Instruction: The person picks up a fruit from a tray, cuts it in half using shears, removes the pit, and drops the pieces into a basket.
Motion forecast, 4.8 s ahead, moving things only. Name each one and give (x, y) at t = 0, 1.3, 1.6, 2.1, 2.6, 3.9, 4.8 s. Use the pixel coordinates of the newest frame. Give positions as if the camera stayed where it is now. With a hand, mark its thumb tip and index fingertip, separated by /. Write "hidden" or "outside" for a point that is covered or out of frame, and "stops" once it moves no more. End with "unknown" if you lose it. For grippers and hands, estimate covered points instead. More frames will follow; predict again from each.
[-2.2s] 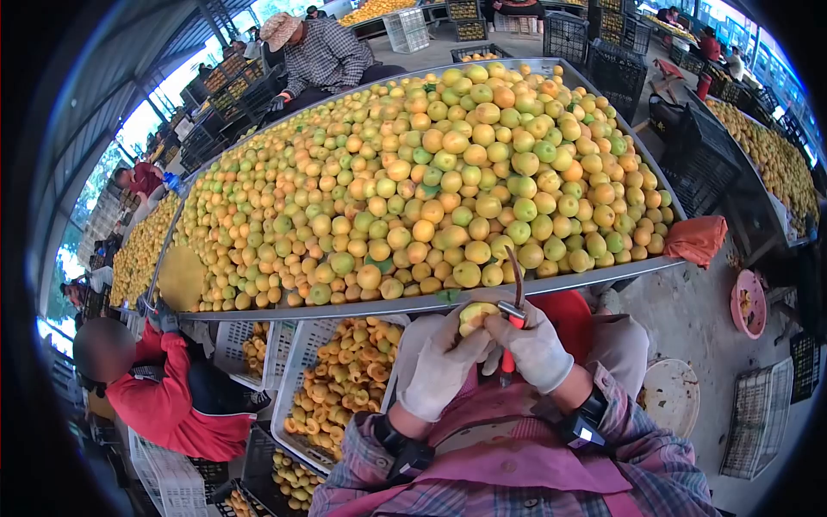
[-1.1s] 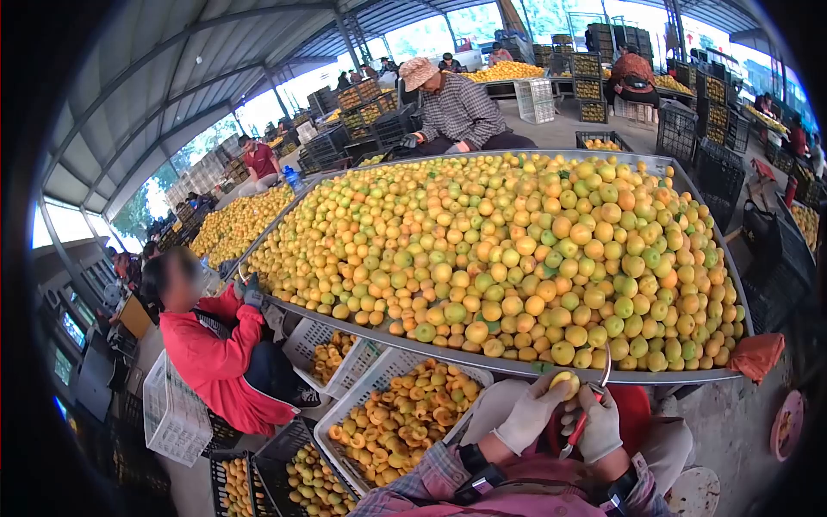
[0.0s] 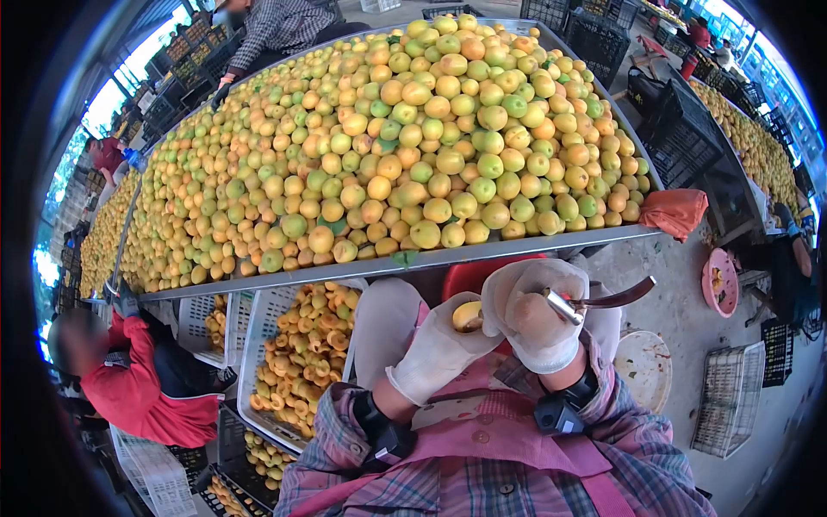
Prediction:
red-handled curved pitting knife: (569, 306) (534, 292) (538, 263) (575, 263) (563, 270) (521, 276) (471, 297)
yellow apricot: (468, 315) (471, 320) (471, 334) (481, 328) (480, 341) (443, 303) hidden
left hand: (504, 335)/(492, 308) (488, 339)/(478, 330) (483, 359)/(474, 339) (505, 343)/(499, 339) (488, 349)/(478, 309) (438, 286)/(451, 286) (469, 292)/(466, 300)
right hand: (494, 309)/(502, 308) (499, 288)/(504, 319) (526, 242)/(521, 296) (570, 233)/(556, 287) (537, 264)/(536, 311) (492, 268)/(488, 279) (457, 319)/(442, 299)

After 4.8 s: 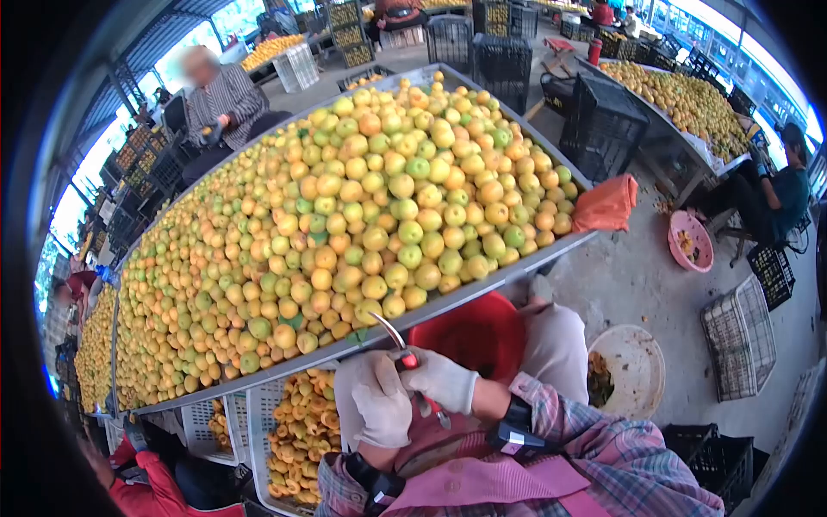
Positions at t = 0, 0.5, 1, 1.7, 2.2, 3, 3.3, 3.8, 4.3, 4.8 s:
red-handled curved pitting knife: (408, 361) (411, 362) (450, 352) (486, 338) (523, 265) (492, 215) (504, 209) (442, 311) (423, 345) (423, 360)
golden yellow apricot: hidden hidden hidden hidden hidden hidden (488, 211) (408, 318) (406, 362) (399, 373)
left hand: (394, 361)/(399, 366) (391, 360)/(383, 356) (327, 398)/(320, 377) (299, 419)/(304, 424) (317, 374)/(321, 373) (366, 342)/(376, 342) (367, 336)/(380, 336) (416, 333)/(405, 300) (423, 384)/(405, 334) (400, 394)/(404, 350)
right hand: (398, 383)/(387, 368) (399, 382)/(384, 370) (429, 366)/(425, 357) (471, 350)/(469, 328) (502, 267)/(502, 261) (493, 223)/(501, 206) (486, 220)/(495, 198) (422, 337)/(413, 295) (426, 351)/(403, 310) (414, 374)/(403, 327)

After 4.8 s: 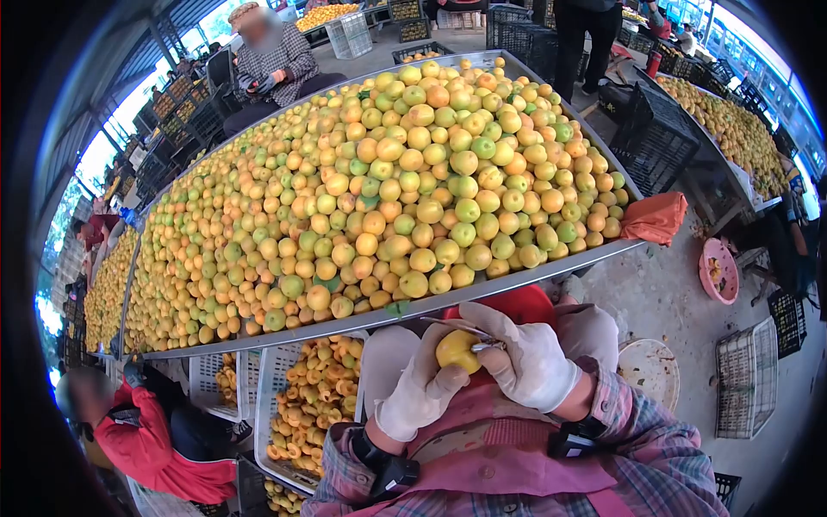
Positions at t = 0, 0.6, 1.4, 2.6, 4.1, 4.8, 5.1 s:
red-handled curved pitting knife: (488, 341) (493, 308) (498, 326) (502, 343) (494, 339) (492, 340) (492, 349)
golden yellow apricot: (459, 352) (461, 327) (435, 327) (465, 328) (464, 325) (459, 324) (463, 332)
left hand: (465, 374)/(461, 328) (473, 335)/(461, 310) (440, 345)/(448, 311) (490, 344)/(475, 312) (489, 345)/(457, 310) (482, 340)/(452, 305) (488, 350)/(459, 320)
right hand: (478, 354)/(472, 304) (496, 316)/(493, 278) (490, 335)/(486, 329) (485, 355)/(494, 333) (474, 350)/(481, 328) (471, 352)/(478, 324) (468, 363)/(460, 301)

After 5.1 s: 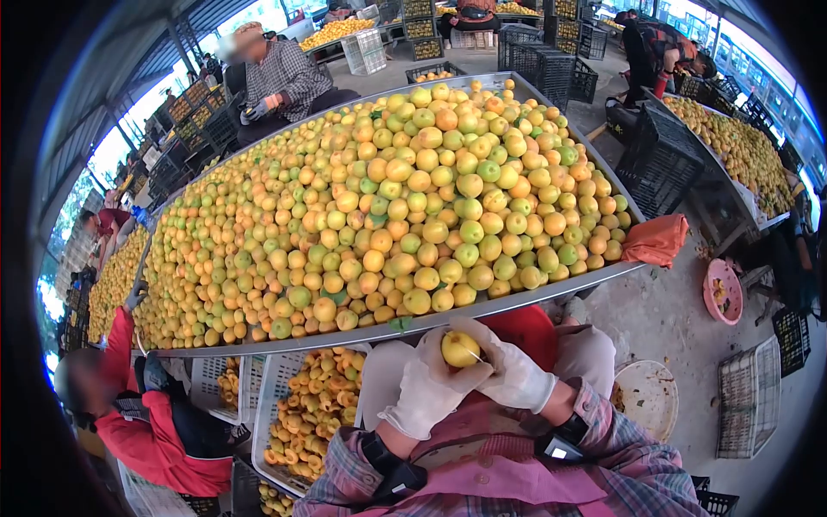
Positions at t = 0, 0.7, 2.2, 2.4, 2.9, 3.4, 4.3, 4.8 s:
red-handled curved pitting knife: (487, 364) (490, 382) (486, 387) (486, 391) (532, 341) (537, 366) (494, 364) (474, 351)
golden yellow apricot: (460, 348) (464, 370) (322, 397) (343, 380) (449, 376) (455, 378) (447, 375) (445, 389)
left hand: (483, 366)/(457, 336) (473, 381)/(467, 358) (330, 398)/(320, 384) (349, 387)/(343, 363) (469, 387)/(464, 365) (479, 391)/(466, 362) (464, 386)/(450, 374) (463, 405)/(452, 392)
right hand: (464, 377)/(458, 318) (460, 399)/(448, 353) (484, 376)/(463, 383) (486, 375)/(474, 399) (511, 324)/(499, 352) (476, 373)/(478, 361) (459, 356)/(455, 355) (461, 342)/(460, 374)

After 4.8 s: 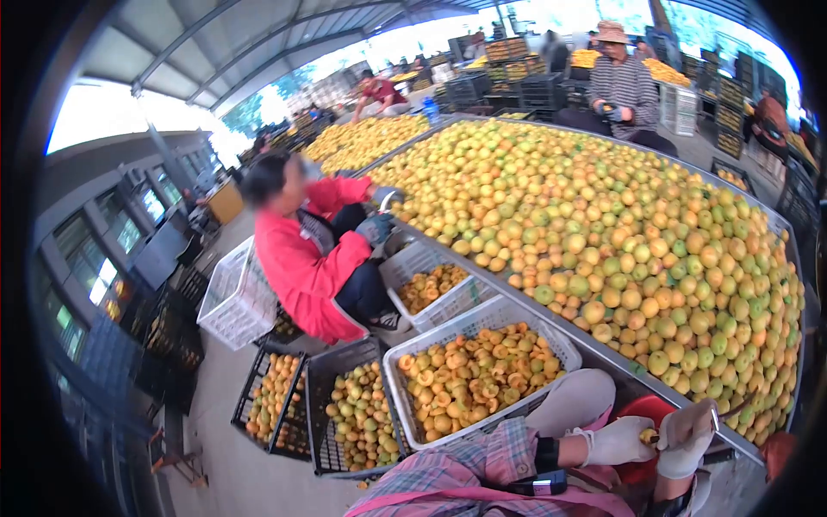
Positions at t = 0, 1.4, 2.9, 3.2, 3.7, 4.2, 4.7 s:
red-handled curved pitting knife: (711, 420) (719, 415) (681, 414) (691, 436) (738, 422) (756, 378) (747, 381)
golden yellow apricot: (649, 437) (647, 444) (668, 398) (610, 381) hidden hidden hidden
left hand: (650, 456)/(647, 442) (649, 453)/(666, 415) (674, 376)/(670, 391) (614, 359)/(612, 373) (541, 357)/(539, 354) (618, 369)/(621, 368) (665, 378)/(666, 379)
right hand: (713, 408)/(687, 430) (709, 405)/(692, 428) (662, 415)/(662, 409) (685, 427)/(679, 426) (730, 418)/(734, 412) (756, 384)/(769, 367) (733, 380)/(758, 355)

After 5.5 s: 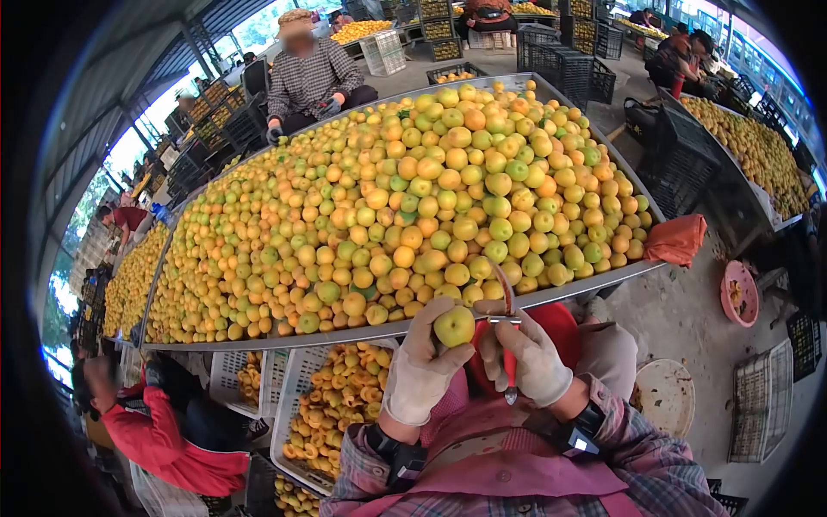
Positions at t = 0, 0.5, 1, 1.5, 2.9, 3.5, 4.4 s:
red-handled curved pitting knife: (510, 328) (497, 339) (487, 343) (484, 356) (458, 344) (457, 351) (484, 332)
greenish apricot: (454, 326) (458, 342) (458, 352) (456, 360) (438, 352) (421, 361) (459, 342)
left hand: (471, 346)/(446, 303) (476, 370)/(460, 318) (474, 365)/(464, 335) (474, 363)/(477, 350) (426, 358)/(447, 337) (417, 365)/(430, 343) (469, 346)/(466, 329)
right hand: (503, 328)/(483, 308) (505, 335)/(476, 319) (489, 341)/(468, 315) (491, 342)/(459, 333) (460, 348)/(444, 330) (449, 358)/(441, 326) (485, 331)/(473, 314)

